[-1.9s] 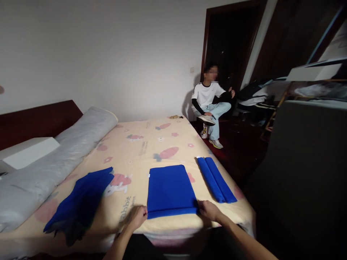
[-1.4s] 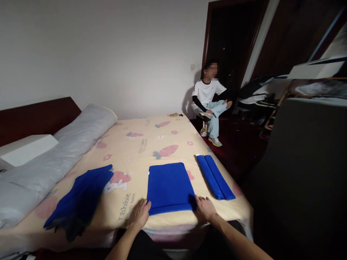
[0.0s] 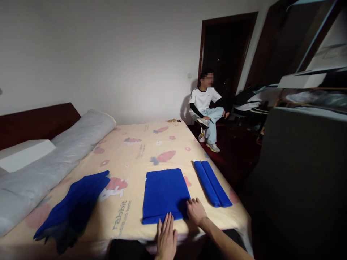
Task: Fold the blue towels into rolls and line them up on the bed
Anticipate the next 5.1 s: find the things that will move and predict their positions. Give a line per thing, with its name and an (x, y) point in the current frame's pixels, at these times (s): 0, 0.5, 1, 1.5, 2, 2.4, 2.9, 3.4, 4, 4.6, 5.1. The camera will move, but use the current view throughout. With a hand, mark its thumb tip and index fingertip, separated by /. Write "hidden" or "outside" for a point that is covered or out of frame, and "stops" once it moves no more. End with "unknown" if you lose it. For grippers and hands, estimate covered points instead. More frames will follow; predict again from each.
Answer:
left hand: (173, 230)/(174, 215) (174, 234)/(176, 218) (156, 226)/(158, 212) (151, 222)/(153, 211) (172, 229)/(172, 213) (162, 223)/(163, 210) (161, 221)/(167, 208) (151, 214)/(153, 205) (144, 227)/(151, 216) (141, 224)/(148, 216) (139, 224)/(145, 220)
right hand: (187, 209)/(185, 206) (167, 231)/(165, 216) (185, 223)/(186, 213) (186, 222)/(187, 212) (179, 224)/(178, 211) (175, 221)/(173, 210) (174, 220)/(169, 209) (182, 214)/(181, 203) (194, 221)/(186, 212) (197, 218)/(189, 212) (196, 215)/(193, 212)

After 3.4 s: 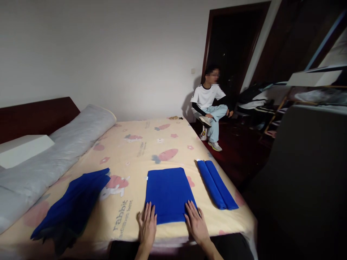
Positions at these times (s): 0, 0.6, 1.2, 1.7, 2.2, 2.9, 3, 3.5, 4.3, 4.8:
left hand: (153, 215)/(155, 205) (146, 228)/(153, 217) (142, 226)/(150, 217) (141, 226)/(147, 221) (142, 230)/(145, 229) (143, 222)/(145, 217) (148, 222)/(151, 217) (166, 217)/(169, 210) (153, 216)/(153, 206) (156, 212)/(157, 202)
right hand: (185, 216)/(184, 204) (198, 224)/(190, 214) (202, 221)/(193, 214) (201, 218)/(197, 215) (203, 222)/(201, 221) (200, 217)/(197, 213) (198, 219)/(193, 214) (176, 221)/(170, 214) (184, 210)/(183, 201) (181, 208)/(181, 198)

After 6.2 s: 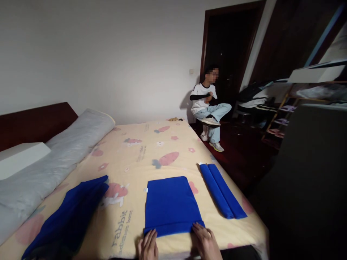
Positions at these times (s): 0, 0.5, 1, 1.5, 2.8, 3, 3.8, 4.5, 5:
blue towel with white tag: (171, 207) (171, 206) (171, 201) (170, 200) stops
left hand: (152, 243)/(158, 232) (149, 237)/(155, 226) (145, 223)/(148, 217) unknown
right hand: (200, 240)/(190, 228) (200, 229)/(191, 222) (198, 215)/(195, 211) (179, 219)/(173, 215) (175, 207)/(173, 200) (185, 201)/(185, 193) (169, 207)/(164, 199) unknown

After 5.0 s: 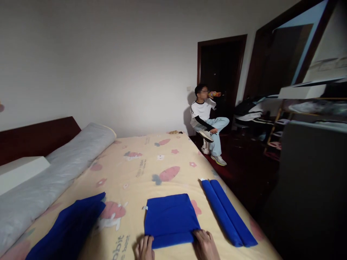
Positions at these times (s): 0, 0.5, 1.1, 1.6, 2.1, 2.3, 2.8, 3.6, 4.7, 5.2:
blue towel with white tag: (171, 221) (168, 242) (170, 238) (168, 240) (168, 240) stops
right hand: (199, 242)/(192, 236) (200, 255)/(196, 257) outside/(177, 252) (190, 244)/(187, 233) (189, 235)/(187, 226) (176, 246)/(171, 237) (195, 226)/(193, 219) (188, 215)/(186, 212) (174, 237)/(172, 225) outside/(175, 254)

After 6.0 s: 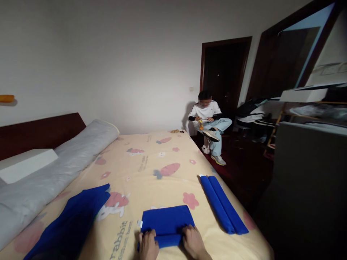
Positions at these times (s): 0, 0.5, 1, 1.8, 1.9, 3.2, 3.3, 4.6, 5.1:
left hand: (151, 242)/(156, 233) (157, 241)/(161, 227) (150, 237)/(151, 225) (160, 230)/(162, 220) (163, 229)/(166, 219) unknown
right hand: (186, 237)/(181, 232) (177, 241)/(169, 227) (187, 229)/(185, 219) (173, 229)/(169, 220) (169, 230)/(165, 220) (191, 233)/(183, 223) (191, 233)/(183, 224) (188, 230)/(182, 216) (186, 231)/(180, 221)

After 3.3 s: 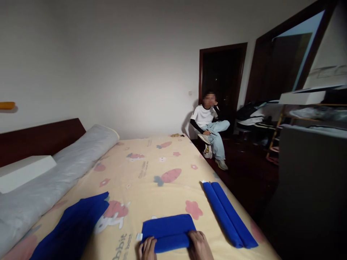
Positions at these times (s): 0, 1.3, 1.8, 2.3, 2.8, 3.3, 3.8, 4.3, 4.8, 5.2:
blue towel with white tag: (169, 233) (169, 234) (168, 240) (168, 241) (168, 248) (170, 243) (169, 240) (171, 234) (185, 237) (218, 233)
right hand: (195, 246)/(186, 236) (191, 242)/(185, 226) (190, 244)/(183, 232) (189, 242)/(184, 228) (173, 256)/(167, 231) (186, 249)/(182, 228) (188, 244)/(183, 230) (175, 231)/(172, 219) (186, 229)/(180, 218) (218, 218)/(209, 210)

